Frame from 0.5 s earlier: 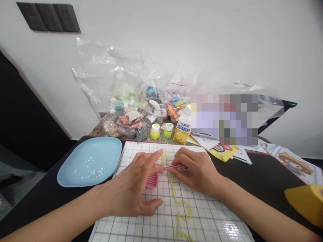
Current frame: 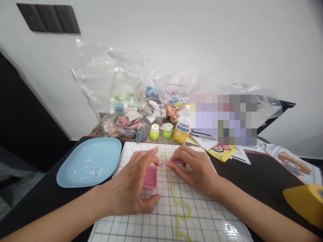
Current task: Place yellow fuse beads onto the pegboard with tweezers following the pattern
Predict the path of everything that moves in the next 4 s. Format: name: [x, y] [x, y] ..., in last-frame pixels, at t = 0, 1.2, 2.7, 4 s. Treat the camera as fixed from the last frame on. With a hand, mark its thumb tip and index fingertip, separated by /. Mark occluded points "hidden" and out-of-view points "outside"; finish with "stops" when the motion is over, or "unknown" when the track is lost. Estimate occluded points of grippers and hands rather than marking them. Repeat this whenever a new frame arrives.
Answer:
pink tweezers: [172, 163] [161, 164] [173, 167] [161, 166]
left hand: [154, 191]/[160, 149] [152, 182]/[156, 146] [153, 188]/[165, 153] [153, 184]/[153, 145]
right hand: [169, 165]/[173, 163] [166, 165]/[161, 165] [170, 168]/[174, 166] [166, 167]/[159, 165]

